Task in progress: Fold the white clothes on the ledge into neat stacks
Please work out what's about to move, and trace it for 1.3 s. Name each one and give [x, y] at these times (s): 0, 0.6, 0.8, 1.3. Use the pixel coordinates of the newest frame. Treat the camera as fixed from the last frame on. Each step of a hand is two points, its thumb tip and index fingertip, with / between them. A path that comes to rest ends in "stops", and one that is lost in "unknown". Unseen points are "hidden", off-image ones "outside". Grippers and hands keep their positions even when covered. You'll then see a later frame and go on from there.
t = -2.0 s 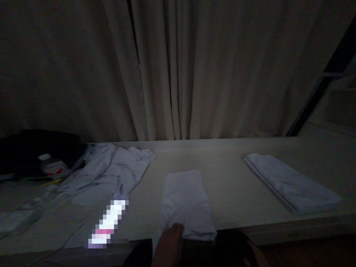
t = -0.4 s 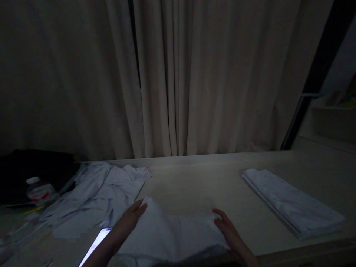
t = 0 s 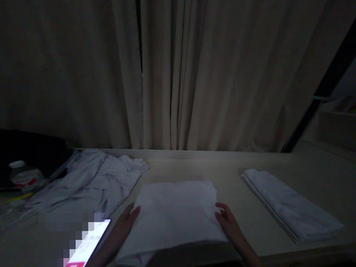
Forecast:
folded white garment: [175, 217] [177, 223] [177, 225] [175, 227]
left hand: [135, 208]/[133, 205] [162, 230]/[164, 214] [161, 230]/[163, 215] [153, 206]/[154, 195]
right hand: [219, 215]/[219, 208] [193, 207]/[191, 199] [186, 207]/[190, 196] [207, 209]/[209, 204]

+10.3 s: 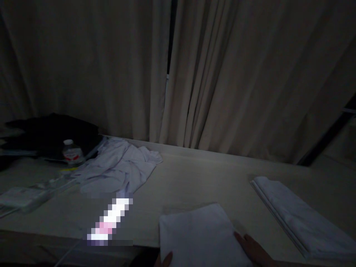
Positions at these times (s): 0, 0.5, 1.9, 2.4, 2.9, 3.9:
folded white garment: [197, 239] [194, 234] [181, 216] [178, 216] [180, 213] [177, 214]
right hand: [236, 234]/[240, 243] [233, 231]/[233, 230] [203, 238]/[199, 240] [198, 241]/[200, 213] [218, 193]/[218, 187] outside/[196, 247]

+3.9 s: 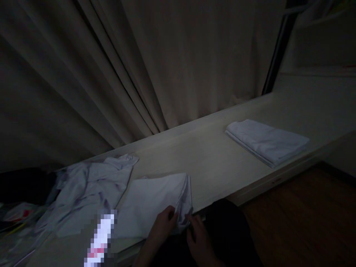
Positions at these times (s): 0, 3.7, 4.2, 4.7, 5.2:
folded white garment: [156, 205] [178, 197] [170, 208] [172, 205] [170, 209]
right hand: [190, 233]/[183, 218] [150, 214]/[150, 197] [157, 245]/[144, 235] [154, 232]/[150, 236] [162, 225]/[160, 230]

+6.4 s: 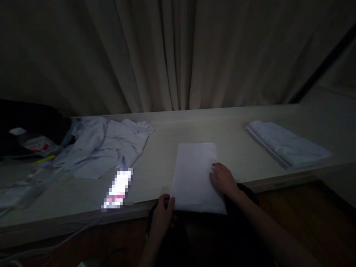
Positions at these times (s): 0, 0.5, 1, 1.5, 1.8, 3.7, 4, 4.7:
folded white garment: [196, 178] [193, 172] [193, 173] [193, 174] [193, 174] [178, 186] [175, 186] [183, 175]
right hand: [210, 175]/[210, 167] [208, 169]/[207, 160] [204, 214]/[203, 214] [222, 194]/[216, 195] [219, 201]/[219, 194] [198, 181]/[196, 180] [199, 168]/[198, 170] [217, 157]/[218, 158]

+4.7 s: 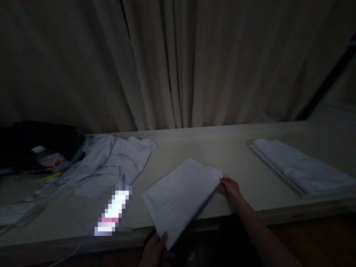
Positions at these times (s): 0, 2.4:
right hand: [219, 179]/[220, 180] [196, 208]/[193, 188]

